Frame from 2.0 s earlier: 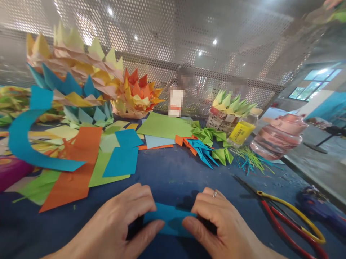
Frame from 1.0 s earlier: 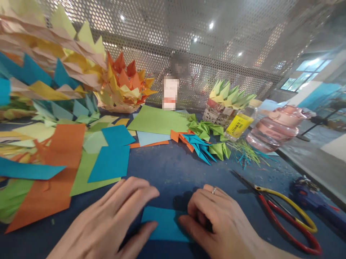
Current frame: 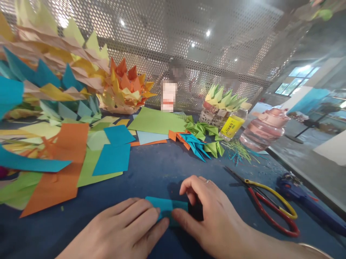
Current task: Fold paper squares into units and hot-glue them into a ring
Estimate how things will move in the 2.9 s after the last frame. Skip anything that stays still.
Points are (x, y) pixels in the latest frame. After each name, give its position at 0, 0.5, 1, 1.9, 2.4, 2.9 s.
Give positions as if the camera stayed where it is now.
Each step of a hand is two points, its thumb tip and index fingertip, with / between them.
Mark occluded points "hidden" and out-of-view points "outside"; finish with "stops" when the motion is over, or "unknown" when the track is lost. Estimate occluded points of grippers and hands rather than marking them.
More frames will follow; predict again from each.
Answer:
blue folded paper piece: (167, 210) (166, 212) (165, 214) (150, 187) (143, 158) (148, 161)
left hand: (161, 223)/(168, 222) (137, 236)/(153, 225) (130, 240)/(143, 232) (156, 178)/(167, 186) (146, 152)/(155, 152) (148, 156)/(156, 153)
right hand: (176, 210)/(182, 198) (178, 223)/(178, 196) (193, 224)/(180, 197) (169, 177)/(166, 184) (156, 165)/(144, 170) (151, 181)/(152, 181)

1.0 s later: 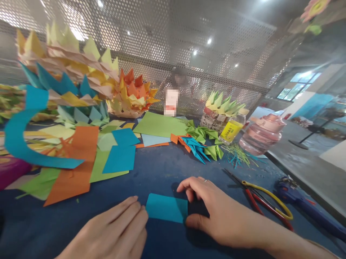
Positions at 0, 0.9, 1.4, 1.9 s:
blue folded paper piece: (167, 209) (154, 183) (148, 157) (152, 160)
left hand: (137, 227)/(147, 224) (160, 173)/(169, 183) (151, 152)/(159, 153) (153, 156)/(160, 154)
right hand: (192, 220)/(180, 195) (171, 175)/(168, 181) (160, 164)/(149, 168) (155, 177)/(156, 179)

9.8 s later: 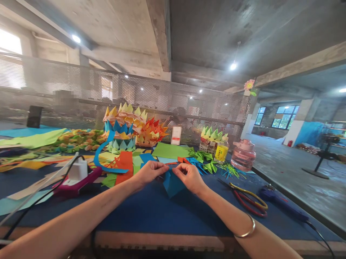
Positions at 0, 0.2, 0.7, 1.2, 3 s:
left hand: (171, 166)/(170, 172) (170, 169)/(170, 171) (172, 170)/(169, 174) (172, 169)/(170, 173) (170, 166)/(169, 164)

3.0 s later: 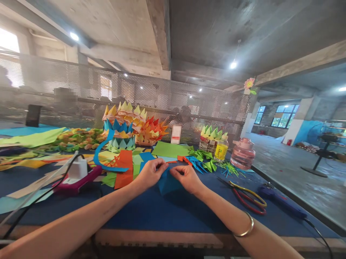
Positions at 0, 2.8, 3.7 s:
blue folded paper piece: (168, 181) (172, 162) (172, 162)
right hand: (168, 170)/(173, 179) (169, 174)/(170, 164) (167, 173)/(170, 163)

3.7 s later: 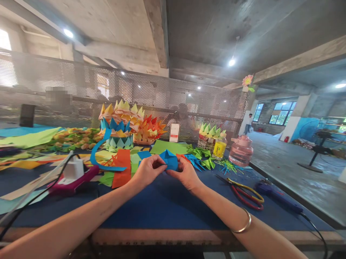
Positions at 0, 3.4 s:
right hand: (165, 172)/(168, 161) (169, 167)/(173, 168)

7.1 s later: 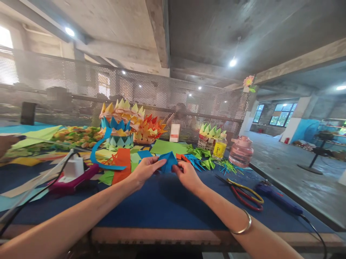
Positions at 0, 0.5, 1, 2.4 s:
blue folded paper piece: (168, 162) (173, 164) (174, 171) (170, 180)
left hand: (170, 158)/(167, 164) (169, 168)/(169, 153) (167, 173)/(172, 172) (164, 181)/(169, 185)
right hand: (171, 167)/(172, 173) (176, 159)/(178, 163) (175, 164)/(174, 169) (175, 186)/(177, 190)

